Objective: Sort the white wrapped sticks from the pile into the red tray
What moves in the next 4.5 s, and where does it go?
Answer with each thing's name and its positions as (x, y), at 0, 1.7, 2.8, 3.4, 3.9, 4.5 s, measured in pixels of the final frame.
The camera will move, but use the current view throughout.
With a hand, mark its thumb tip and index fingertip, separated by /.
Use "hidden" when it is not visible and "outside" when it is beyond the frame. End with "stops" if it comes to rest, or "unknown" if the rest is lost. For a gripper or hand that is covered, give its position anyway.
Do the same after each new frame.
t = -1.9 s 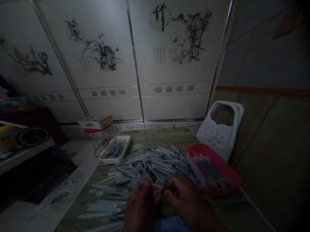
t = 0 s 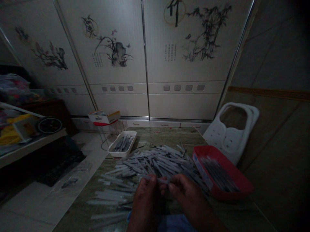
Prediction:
white wrapped stick: (160, 181) (160, 178) (159, 179) (172, 173) stops
left hand: (156, 177)/(158, 181) (158, 175)/(157, 175) (160, 180)/(160, 179) (138, 174)/(137, 173) (149, 184)/(153, 179) (149, 179)/(151, 178)
right hand: (170, 183)/(170, 189) (172, 179)/(171, 187) (174, 177)/(173, 189) (187, 176)/(186, 179) (187, 174)/(185, 179) (189, 172)/(186, 180)

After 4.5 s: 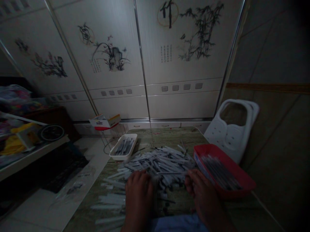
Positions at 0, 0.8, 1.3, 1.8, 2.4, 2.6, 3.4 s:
white wrapped stick: (171, 173) (169, 175) (167, 176) (164, 177) (160, 184) (160, 184) (164, 184)
left hand: (151, 181)/(153, 179) (177, 192)/(173, 193) (151, 178)/(147, 175) (147, 178)/(144, 176) (151, 176)/(149, 170) (151, 176)/(150, 170) (156, 175)/(154, 170)

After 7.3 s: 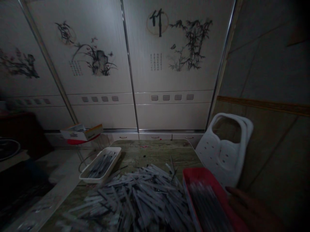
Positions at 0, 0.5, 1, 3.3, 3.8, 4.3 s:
right hand: (229, 198)/(222, 193) (219, 195)/(216, 195) (230, 198)/(220, 196) (223, 198)/(217, 197) (248, 203)/(235, 195) unknown

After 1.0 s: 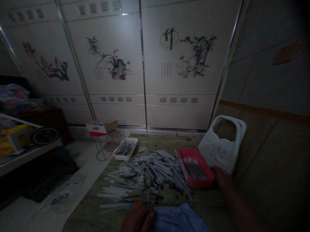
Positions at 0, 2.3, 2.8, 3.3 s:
left hand: (152, 216)/(154, 217) outside/(158, 220) outside/(158, 230) (155, 226)/(156, 226)
right hand: (215, 167)/(210, 168) (212, 170)/(208, 171) (224, 167)/(219, 166) unknown

